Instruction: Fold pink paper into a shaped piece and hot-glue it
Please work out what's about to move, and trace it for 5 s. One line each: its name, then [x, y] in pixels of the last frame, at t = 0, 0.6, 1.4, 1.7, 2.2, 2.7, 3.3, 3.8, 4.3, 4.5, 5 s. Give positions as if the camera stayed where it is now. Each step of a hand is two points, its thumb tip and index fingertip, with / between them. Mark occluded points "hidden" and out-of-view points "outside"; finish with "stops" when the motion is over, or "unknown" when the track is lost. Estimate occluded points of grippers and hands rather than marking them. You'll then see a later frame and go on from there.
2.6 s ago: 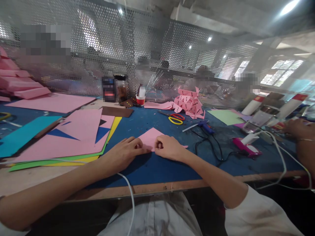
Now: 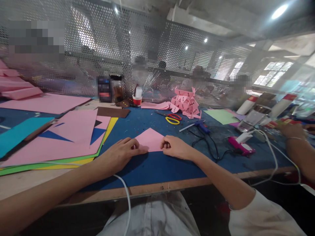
left hand: [134, 151]/[148, 151] [134, 151]/[148, 152] [134, 151]/[148, 152] [134, 151]/[148, 152] [134, 151]/[148, 152] [134, 151]/[148, 152] [133, 150]/[148, 152] [135, 151]/[148, 151] [142, 149]/[144, 151] stops
right hand: [166, 150]/[162, 149] [169, 150]/[165, 149] [174, 150]/[170, 149] [178, 150]/[173, 148] [183, 149]/[178, 148] [186, 148]/[182, 147] [183, 148]/[181, 146] [182, 143]/[179, 142] [151, 149]/[152, 149] stops

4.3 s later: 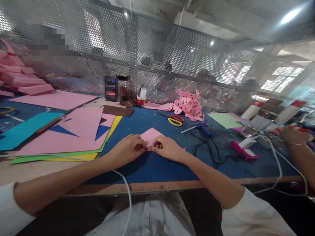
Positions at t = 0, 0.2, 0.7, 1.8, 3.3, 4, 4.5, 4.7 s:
left hand: [144, 148]/[145, 150] [145, 147]/[145, 148] [144, 149]/[144, 148] [139, 148]/[140, 148] [129, 149]/[128, 149] [124, 148]/[123, 150] [124, 148]/[121, 150] [122, 148]/[119, 150]

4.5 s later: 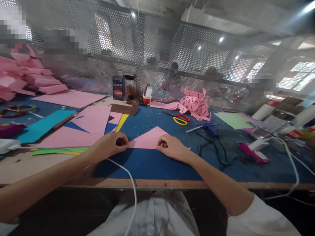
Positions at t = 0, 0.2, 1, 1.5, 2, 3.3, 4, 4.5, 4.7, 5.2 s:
left hand: [130, 145]/[127, 146] [128, 145]/[125, 146] [122, 145]/[121, 143] [128, 143]/[129, 143] [144, 146]/[145, 147] [144, 145]/[144, 146] [144, 144]/[145, 145] [139, 147]/[140, 147] [137, 147]/[139, 147] [136, 147]/[137, 147]

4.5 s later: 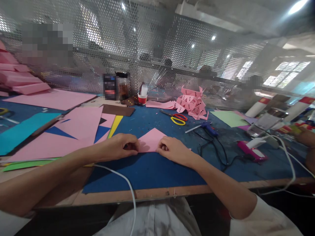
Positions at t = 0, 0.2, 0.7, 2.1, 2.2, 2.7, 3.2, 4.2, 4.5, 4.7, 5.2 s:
left hand: [137, 152]/[138, 152] [135, 152]/[136, 152] [133, 152]/[134, 153] [131, 151]/[129, 152] [130, 151]/[129, 152] [130, 151]/[129, 152] [130, 151]/[129, 152] [136, 151]/[134, 151] [145, 149]/[141, 150] stops

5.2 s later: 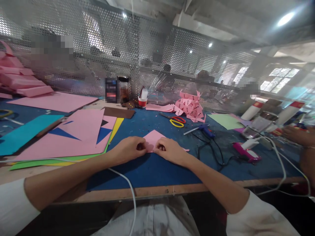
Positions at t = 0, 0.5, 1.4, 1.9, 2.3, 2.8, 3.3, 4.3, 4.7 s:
left hand: [147, 149]/[142, 151] [147, 149]/[143, 150] [148, 150]/[151, 152] [147, 151]/[151, 153] [147, 152]/[151, 153] [147, 151]/[150, 153] [147, 152]/[156, 152] stops
right hand: [155, 150]/[157, 151] [156, 150]/[157, 151] [157, 150]/[158, 152] [155, 150]/[158, 151] [156, 150]/[158, 151] [156, 152]/[160, 151] [158, 151]/[162, 151] [166, 151]/[168, 151] [170, 150]/[172, 151]

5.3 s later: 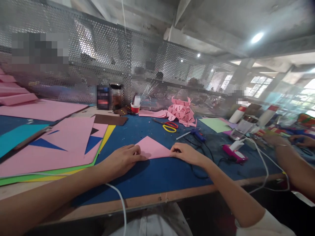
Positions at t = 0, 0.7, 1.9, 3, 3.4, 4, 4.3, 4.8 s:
right hand: [171, 154]/[172, 156] [175, 154]/[176, 155] [178, 154]/[179, 155] [160, 148]/[161, 149] [151, 156]/[153, 156] [153, 158]/[153, 157] stops

